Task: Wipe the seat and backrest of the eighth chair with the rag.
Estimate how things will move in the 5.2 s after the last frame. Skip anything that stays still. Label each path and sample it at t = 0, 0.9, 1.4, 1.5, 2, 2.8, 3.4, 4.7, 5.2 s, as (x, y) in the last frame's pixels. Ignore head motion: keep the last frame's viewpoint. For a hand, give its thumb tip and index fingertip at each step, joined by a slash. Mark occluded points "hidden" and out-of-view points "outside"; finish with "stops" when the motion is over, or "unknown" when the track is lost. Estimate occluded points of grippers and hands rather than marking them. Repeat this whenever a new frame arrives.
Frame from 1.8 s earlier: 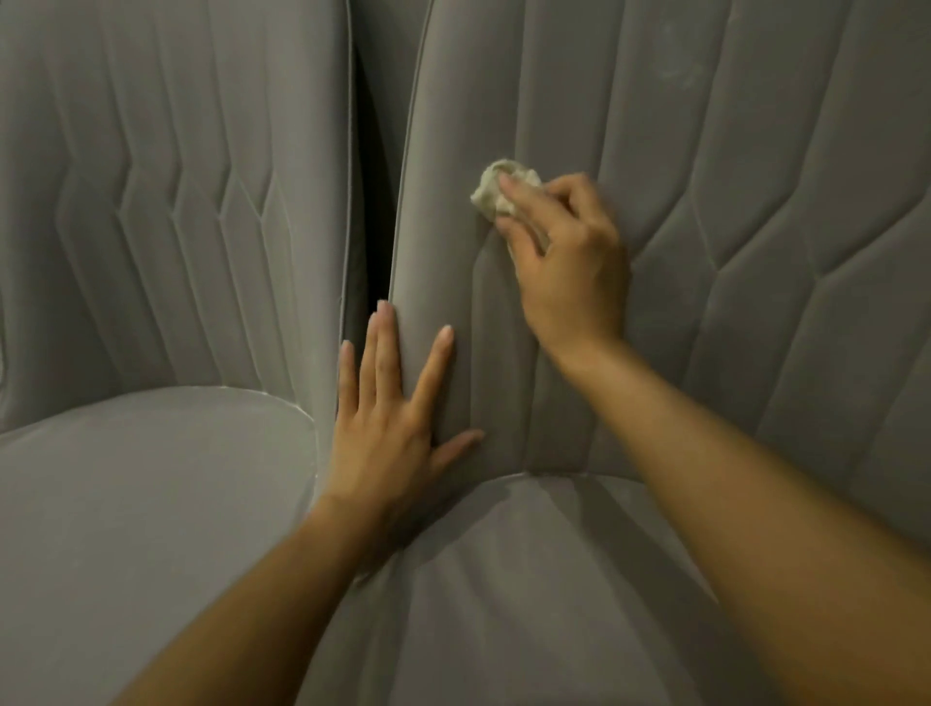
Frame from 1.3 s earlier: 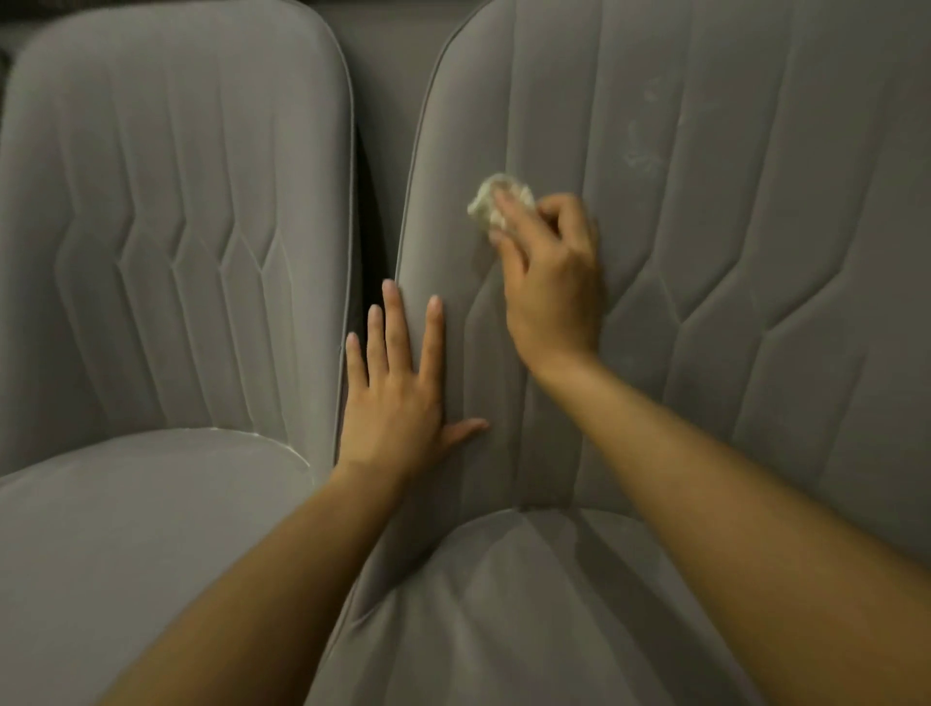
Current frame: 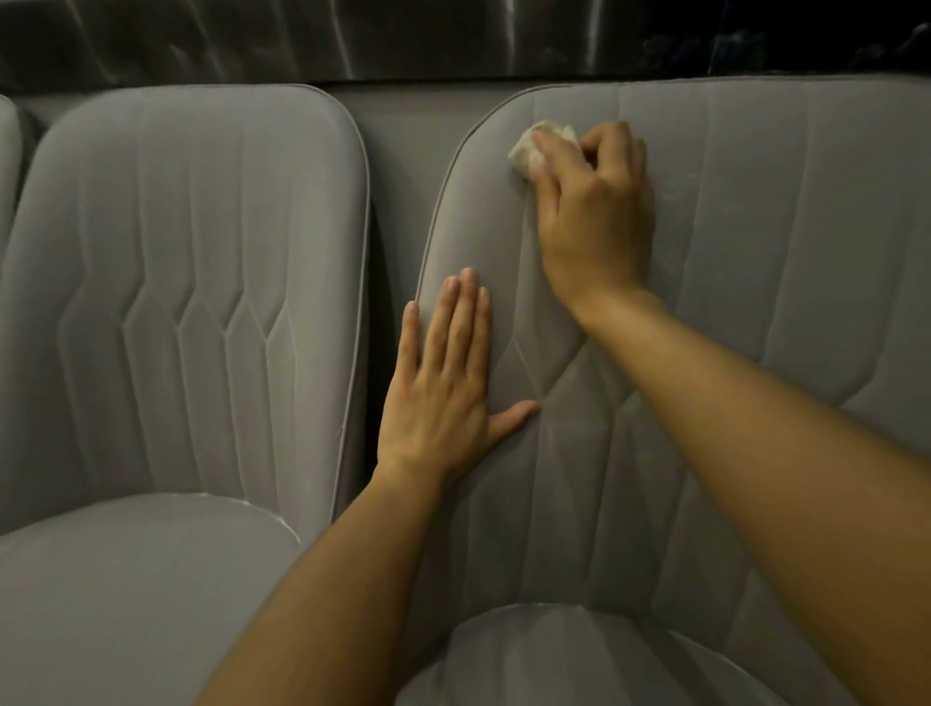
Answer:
off-white rag: (535, 150) (510, 218) (536, 242) (568, 140) (545, 269) (540, 332) (538, 358) (559, 419) (558, 488)
left hand: (536, 392)/(472, 286) (535, 395)/(484, 297) (533, 404)/(487, 311) (532, 404)/(486, 311) (532, 405)/(486, 312) (511, 458)/(465, 363) (515, 463)/(465, 365) (496, 520)/(460, 415) (495, 518)/(460, 410)
right hand: (541, 167)/(542, 144) (518, 231)/(513, 210) (543, 248)/(536, 233) (574, 134)/(570, 122) (553, 285)/(545, 259) (554, 352)/(540, 314) (545, 370)/(541, 328) (570, 399)/(583, 361) (562, 467)/(565, 427)

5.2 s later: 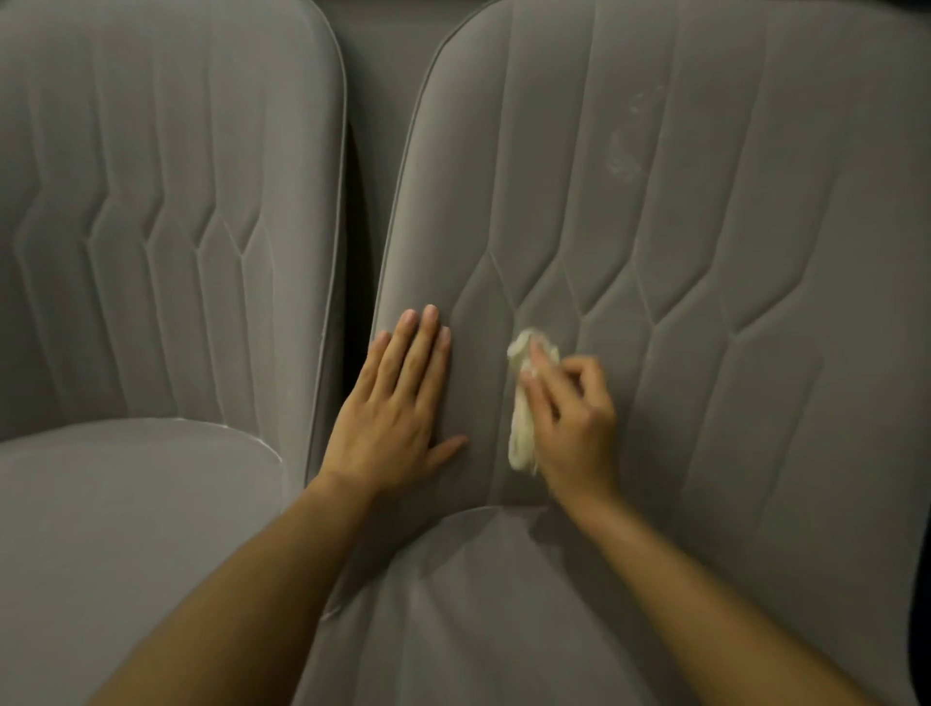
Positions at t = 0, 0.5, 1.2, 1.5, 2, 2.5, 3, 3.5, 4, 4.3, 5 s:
off-white rag: (525, 387) (527, 431) (563, 296) (548, 247) (602, 62) (579, 96) (580, 139) (576, 106) (622, 76) (657, 22) (676, 119)
left hand: (467, 419)/(435, 318) (481, 408)/(441, 307) (491, 379)/(475, 237) (529, 312)/(491, 153) (563, 262)/(532, 84) (577, 252)/(526, 92) (569, 249)/(524, 111) (571, 246)/(524, 117) (567, 247)/(536, 124) (565, 250)/(538, 126) (552, 284)/(532, 173)
right hand: (529, 367)/(533, 334) (531, 431)/(529, 401) (568, 290)/(562, 261) (554, 264)/(553, 237) (618, 35)/(617, 5) (588, 104)/(585, 72) (586, 150)/(582, 125) (587, 119)/(584, 96) (624, 84)/(630, 82) (670, 25)/(671, 10) (674, 131)/(710, 72)

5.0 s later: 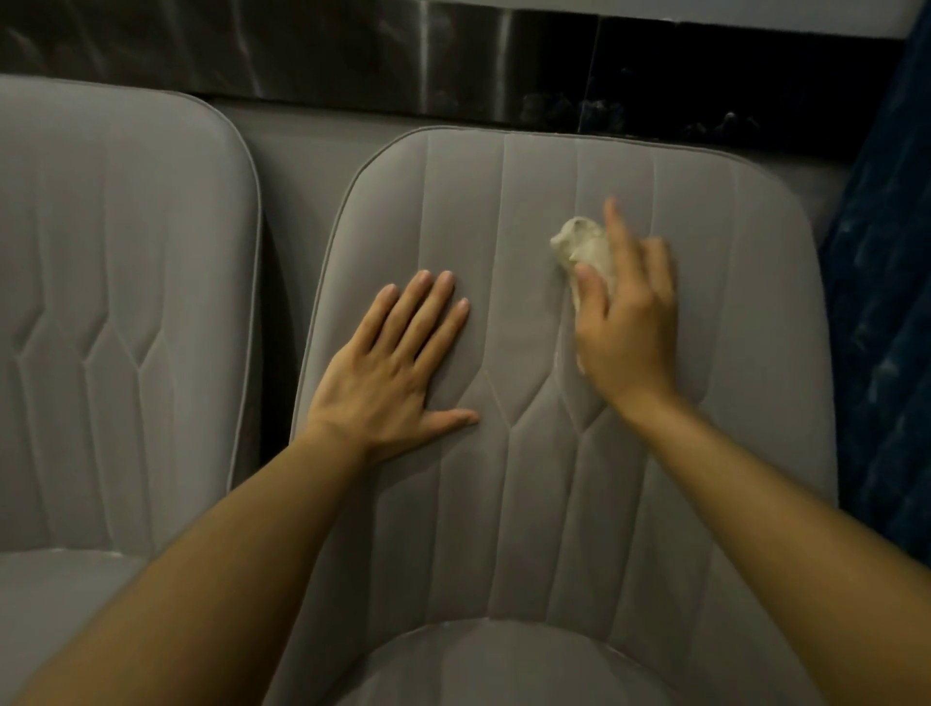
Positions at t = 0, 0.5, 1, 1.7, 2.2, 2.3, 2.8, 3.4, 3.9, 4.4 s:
off-white rag: (583, 250) (549, 355) (484, 492) (491, 533) (483, 555) (514, 515) (510, 540) (520, 527) (615, 313) (575, 279)
left hand: (479, 399)/(454, 289) (456, 463)/(441, 350) (449, 494)/(439, 373) (438, 540)/(431, 427) (436, 542)/(432, 428) (436, 538)/(443, 422) (488, 509)/(484, 371) (477, 515)/(483, 377) (538, 426)/(527, 275) (533, 435)/(512, 278)
right hand: (582, 262)/(609, 212) (555, 367)/(565, 329) (495, 509)/(492, 468) (487, 535)/(493, 504) (481, 565)/(489, 546) (508, 519)/(517, 498) (525, 547)/(523, 520) (531, 536)/(536, 507) (618, 333)/(636, 300) (583, 293)/(595, 263)

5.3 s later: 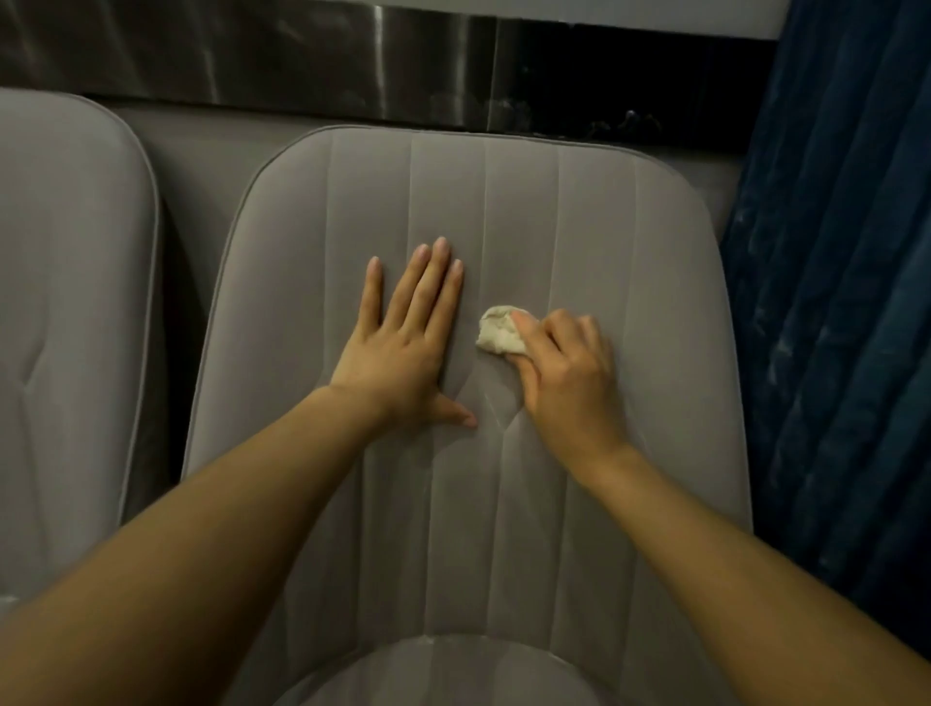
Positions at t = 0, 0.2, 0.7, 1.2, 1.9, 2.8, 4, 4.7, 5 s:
off-white rag: (502, 332) (506, 331) (539, 222) (558, 175) (540, 385) (494, 521) (602, 380) (650, 233) (607, 294)
left hand: (485, 417)/(449, 253) (506, 414)/(460, 251) (500, 414)/(466, 255) (501, 413)/(467, 254) (465, 495)/(445, 335) (421, 578)/(431, 401) (486, 517)/(490, 362) (589, 404)/(555, 236) (589, 407)/(558, 246)
right hand: (517, 343)/(519, 315) (516, 337)/(519, 304) (536, 238)/(556, 210) (556, 181)/(576, 162) (548, 400)/(562, 383) (502, 524)/(517, 511) (608, 400)/(631, 381) (651, 251)/(671, 237) (614, 305)/(624, 288)

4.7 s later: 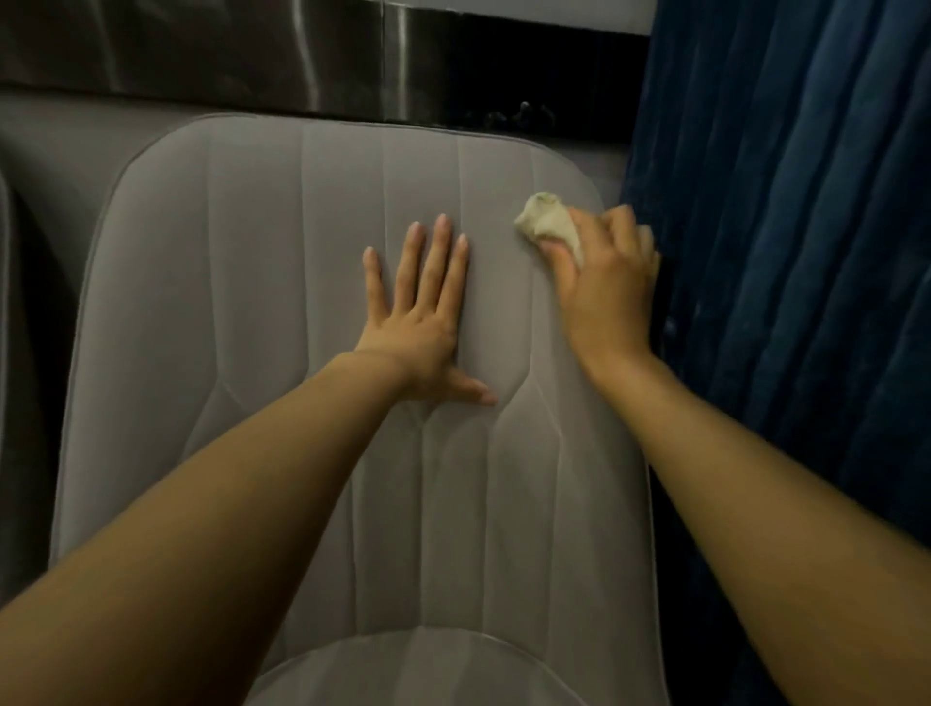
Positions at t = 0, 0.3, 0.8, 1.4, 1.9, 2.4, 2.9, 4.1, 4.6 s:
off-white rag: (550, 221) (512, 283) (535, 183) (550, 385) (548, 463) (518, 444) (490, 606) (554, 486) outside
left hand: (503, 390)/(457, 228) (504, 394)/(461, 237) (500, 394)/(462, 241) (480, 463)/(441, 322) (393, 568)/(403, 421) (364, 615)/(401, 457) (398, 621)/(389, 523) (319, 467)/(302, 338) outside
right hand: (550, 239)/(570, 225) (516, 294)/(528, 276) (542, 193)/(558, 181) (558, 399)/(569, 369) (562, 482)/(570, 448) (526, 463)/(538, 433) (504, 615)/(510, 591) (515, 419)/(562, 476) outside

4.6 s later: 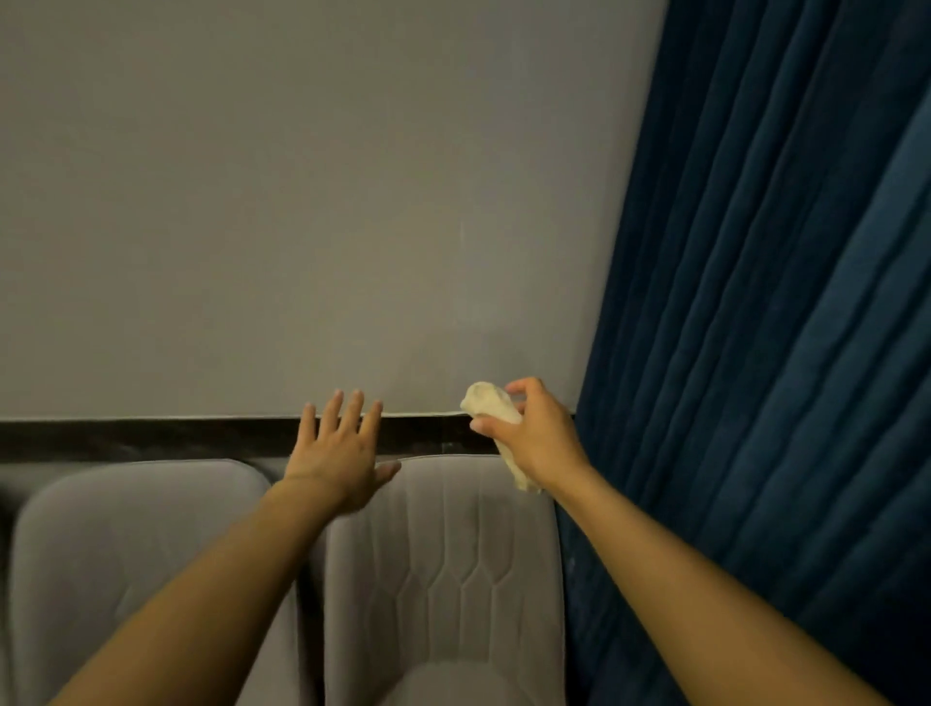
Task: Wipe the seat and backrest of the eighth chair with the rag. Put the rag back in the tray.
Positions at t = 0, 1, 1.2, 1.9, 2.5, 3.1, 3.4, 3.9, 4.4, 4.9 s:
off-white rag: (499, 415) outside outside hidden hidden hidden hidden hidden hidden hidden
left hand: (402, 447)/(378, 382) outside unknown
right hand: (471, 418)/(500, 388) outside outside unknown

